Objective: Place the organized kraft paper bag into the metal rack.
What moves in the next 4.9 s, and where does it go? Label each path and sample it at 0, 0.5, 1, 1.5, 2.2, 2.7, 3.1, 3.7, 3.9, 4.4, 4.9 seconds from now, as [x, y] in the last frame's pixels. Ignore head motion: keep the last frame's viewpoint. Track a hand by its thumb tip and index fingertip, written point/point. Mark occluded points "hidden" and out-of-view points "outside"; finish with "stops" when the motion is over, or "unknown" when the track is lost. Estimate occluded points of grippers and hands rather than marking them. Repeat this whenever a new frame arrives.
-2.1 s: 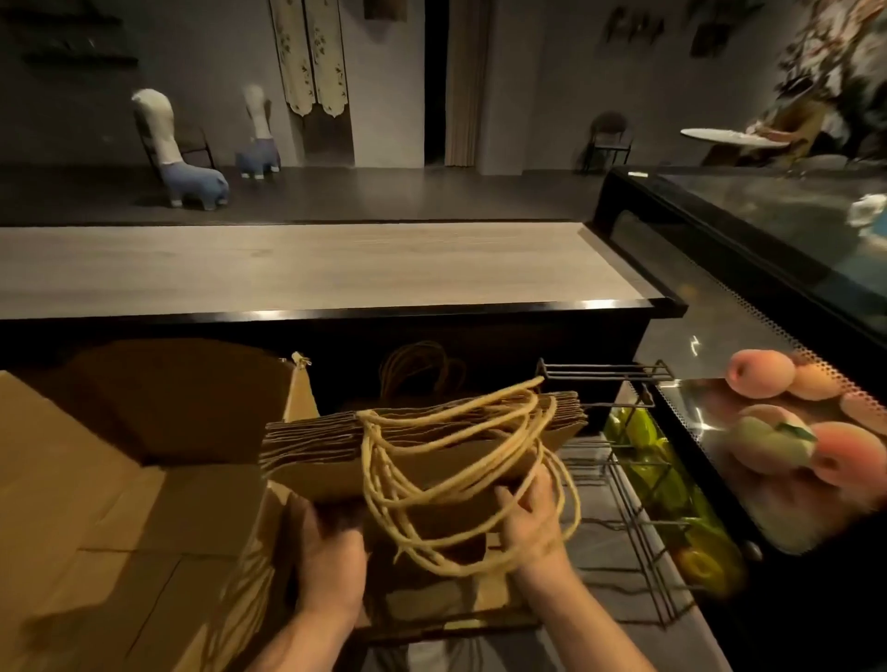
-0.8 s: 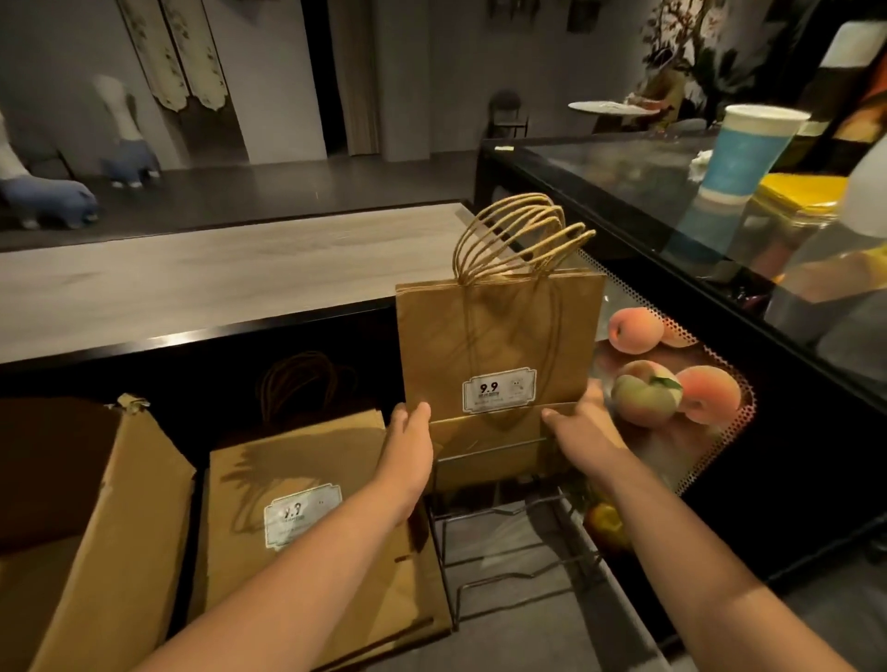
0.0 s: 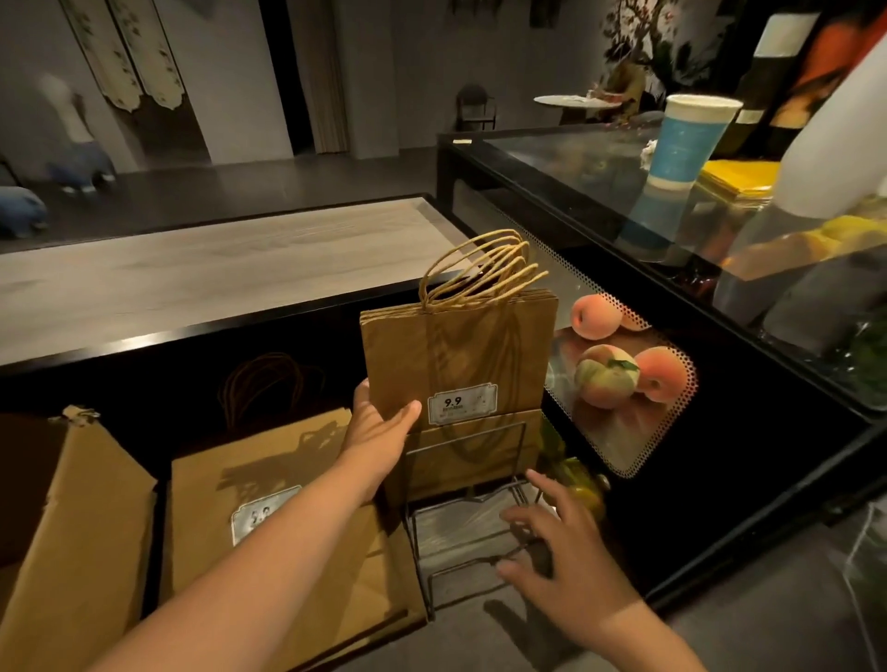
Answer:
bundle of large kraft paper bags: [263, 520] [263, 520] [263, 520] [294, 540] [273, 521] [242, 493] [260, 509] [340, 304] [409, 313] [442, 352] [469, 400]
black metal wire rack: [474, 520] [500, 517] [486, 513] stops
left hand: [416, 398]/[364, 376] [421, 406]/[399, 386] [337, 446]/[313, 414] [246, 525]/[174, 510] [214, 511]/[135, 494] [145, 545]/[127, 531] [168, 544]/[154, 518] [260, 376]/[253, 351] [332, 372]/[327, 355] [377, 393]/[367, 374] [411, 439]/[382, 432]
right hand: [490, 558]/[493, 517] [531, 533]/[542, 540] [350, 443]/[355, 413] [300, 479]/[343, 467] [319, 453]/[360, 406] [326, 488]/[318, 455] [328, 510]/[324, 462] [419, 339]/[432, 286] [469, 342]/[483, 297] [510, 363]/[516, 331] [518, 401]/[539, 370]

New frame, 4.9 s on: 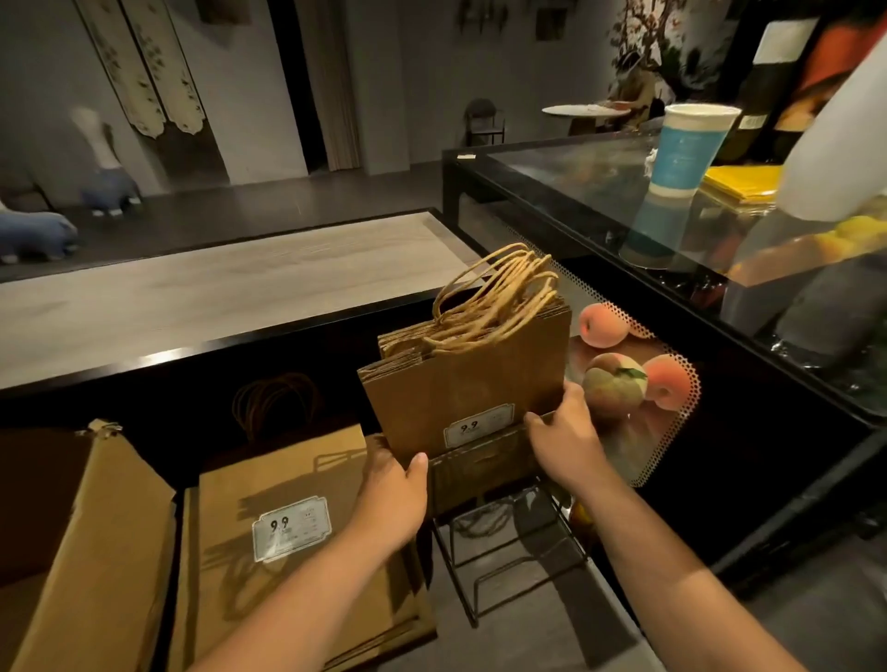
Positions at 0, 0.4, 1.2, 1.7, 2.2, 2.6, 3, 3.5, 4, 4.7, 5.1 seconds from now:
bundle of large kraft paper bags: [294, 538] [294, 538] [291, 554] [290, 552] [289, 547] [290, 545] [267, 489] [270, 493] [374, 399] [428, 366] [447, 401]
left hand: [418, 448]/[391, 442] [434, 435]/[394, 406] [255, 547]/[189, 529] [254, 562]/[198, 547] [219, 564]/[179, 539] [203, 595]/[216, 564] [151, 612]/[161, 573] [192, 569]/[196, 553] [315, 445]/[274, 410] [371, 421]/[349, 397] [387, 452]/[369, 450]
right hand: [524, 410]/[546, 378] [498, 418]/[543, 374] [305, 524]/[357, 478] [327, 507]/[371, 482] [346, 509]/[366, 492] [346, 506]/[378, 473] [356, 521]/[340, 489] [340, 537]/[345, 480] [450, 429]/[450, 367] [478, 396]/[490, 348] [504, 406]/[514, 392]

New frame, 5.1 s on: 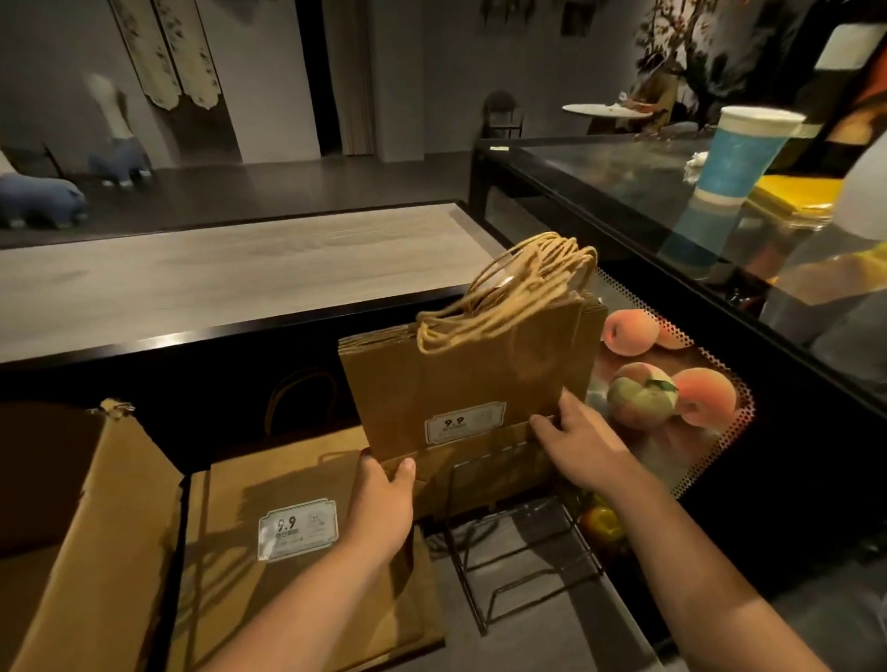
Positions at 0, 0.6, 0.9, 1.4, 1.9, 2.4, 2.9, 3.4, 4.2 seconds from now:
bundle of large kraft paper bags: [468, 402] [489, 401] [496, 419] [504, 422] [505, 413] stops
bundle of large kraft paper bags: [298, 540] [298, 540] [298, 540] [298, 540] [298, 540] [298, 540] [239, 591] [212, 606] [171, 631]
left hand: [406, 451]/[385, 446] [408, 437]/[415, 408] [423, 453]/[417, 437] [423, 459]/[418, 462] [478, 440]/[416, 388] [333, 505]/[299, 459] [248, 585]/[190, 562] [254, 577]/[186, 561] [252, 590]/[218, 561]
right hand: [529, 411]/[538, 397] [576, 377]/[563, 374] [563, 403]/[575, 389] [568, 434]/[589, 413] [510, 430]/[530, 368] [389, 489]/[386, 458] [340, 520]/[378, 497] [355, 528]/[356, 518] [373, 513]/[403, 469]

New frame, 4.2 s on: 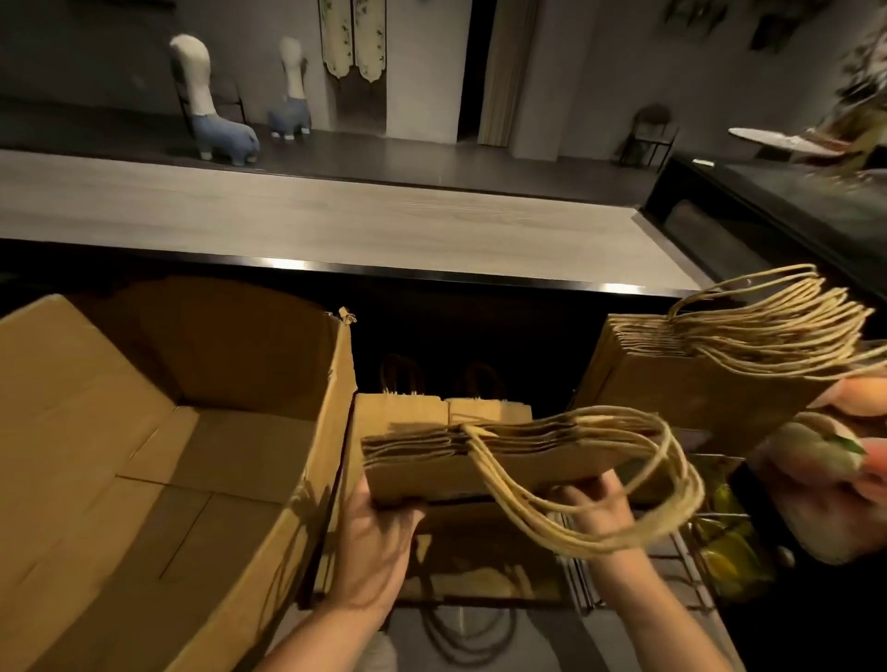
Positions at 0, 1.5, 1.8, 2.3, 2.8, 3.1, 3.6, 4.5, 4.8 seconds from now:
bundle of large kraft paper bags: [492, 478] [658, 338] [620, 401] [642, 408] [667, 418] [647, 428] [679, 438] stops
left hand: [447, 489]/[423, 457] [576, 370]/[560, 325] [562, 417]/[543, 383] [570, 412]/[563, 407] [596, 411]/[586, 370] [580, 432]/[559, 418] [615, 433]/[576, 374] [440, 480]/[423, 446] [412, 516]/[371, 468]
right hand: [548, 464]/[567, 438] [666, 456]/[670, 446] [675, 439]/[668, 446] [716, 443]/[717, 440] [750, 451]/[734, 421] [720, 456]/[715, 435] [738, 434]/[821, 400] [503, 476]/[532, 454] [492, 481]/[513, 475]

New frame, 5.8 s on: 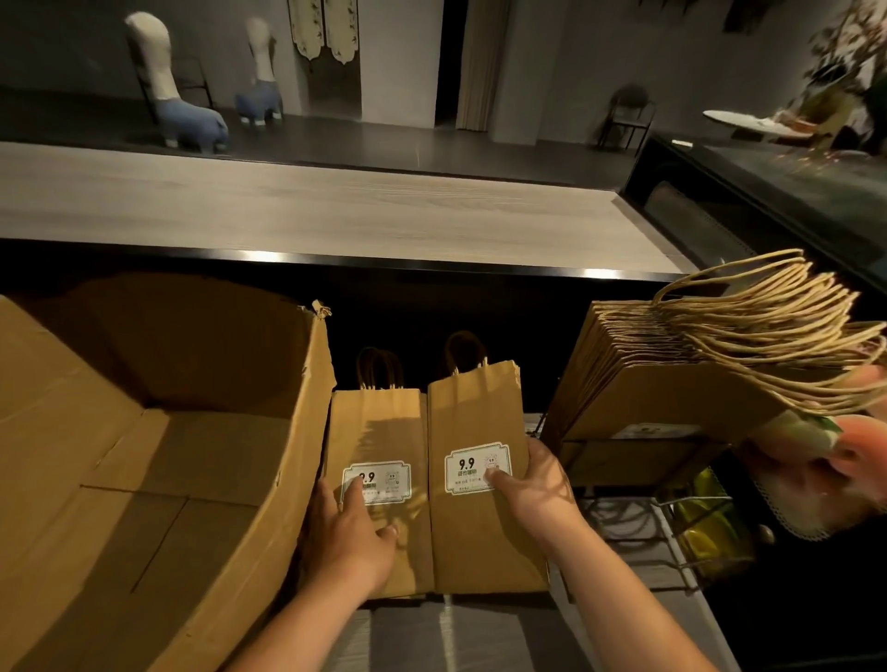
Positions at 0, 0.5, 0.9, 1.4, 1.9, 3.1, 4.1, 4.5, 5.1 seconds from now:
bundle of small kraft paper bags: [481, 478] [476, 494] [474, 498] [472, 491] [484, 466] [639, 412] [655, 459] [650, 482] [664, 474]
left hand: [391, 517]/[351, 468] [441, 517]/[421, 468] [442, 533]/[424, 479] [438, 529]/[415, 472] [446, 484]/[416, 444] [603, 417]/[612, 393] [607, 443]/[600, 462] [607, 457]/[594, 477] [587, 470]/[576, 494]
right hand: [487, 468]/[505, 446] [477, 479]/[525, 444] [465, 471]/[501, 471] [478, 457]/[511, 444] [493, 455]/[498, 428] [633, 436]/[662, 388] [691, 451]/[697, 427] [698, 465]/[693, 446] [636, 484]/[645, 493]

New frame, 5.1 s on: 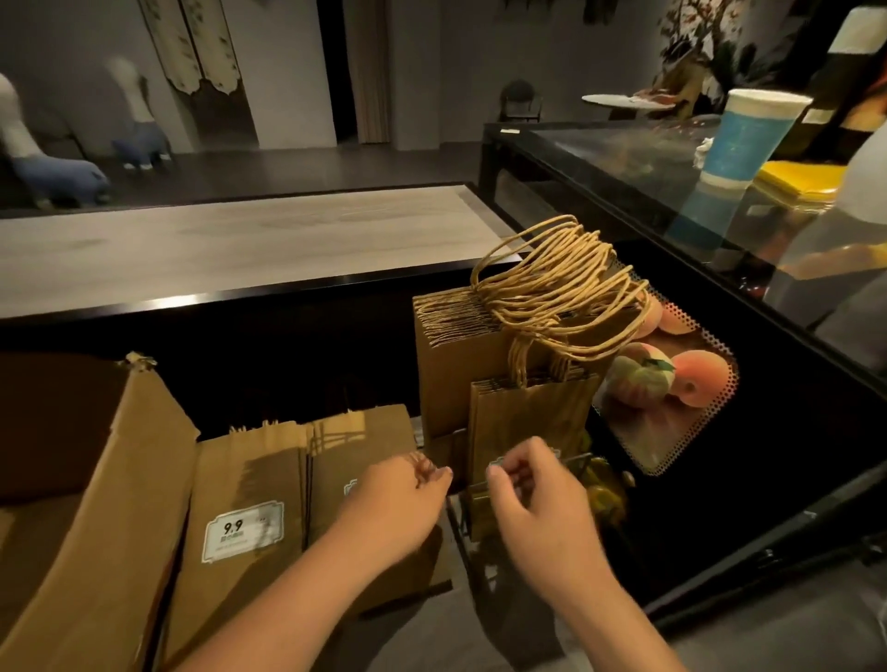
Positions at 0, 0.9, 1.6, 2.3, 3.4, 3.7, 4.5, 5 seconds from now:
bundle of small kraft paper bags: [353, 478] [360, 502] [351, 496] [314, 477] [339, 507] [344, 507] [358, 478] [458, 396]
left hand: [443, 463]/[438, 489] [308, 578]/[295, 554] [279, 534]/[299, 503] [303, 496]/[305, 486] [322, 493]/[311, 489] [322, 490]/[313, 489] [338, 498]/[335, 474] [443, 411]/[433, 370]
right hand: [479, 466]/[486, 473] [353, 500]/[388, 474] [367, 502]/[380, 475] [353, 503]/[346, 471] [360, 494]/[395, 468] [370, 487]/[401, 455] [381, 502]/[381, 455] [492, 425]/[504, 395]

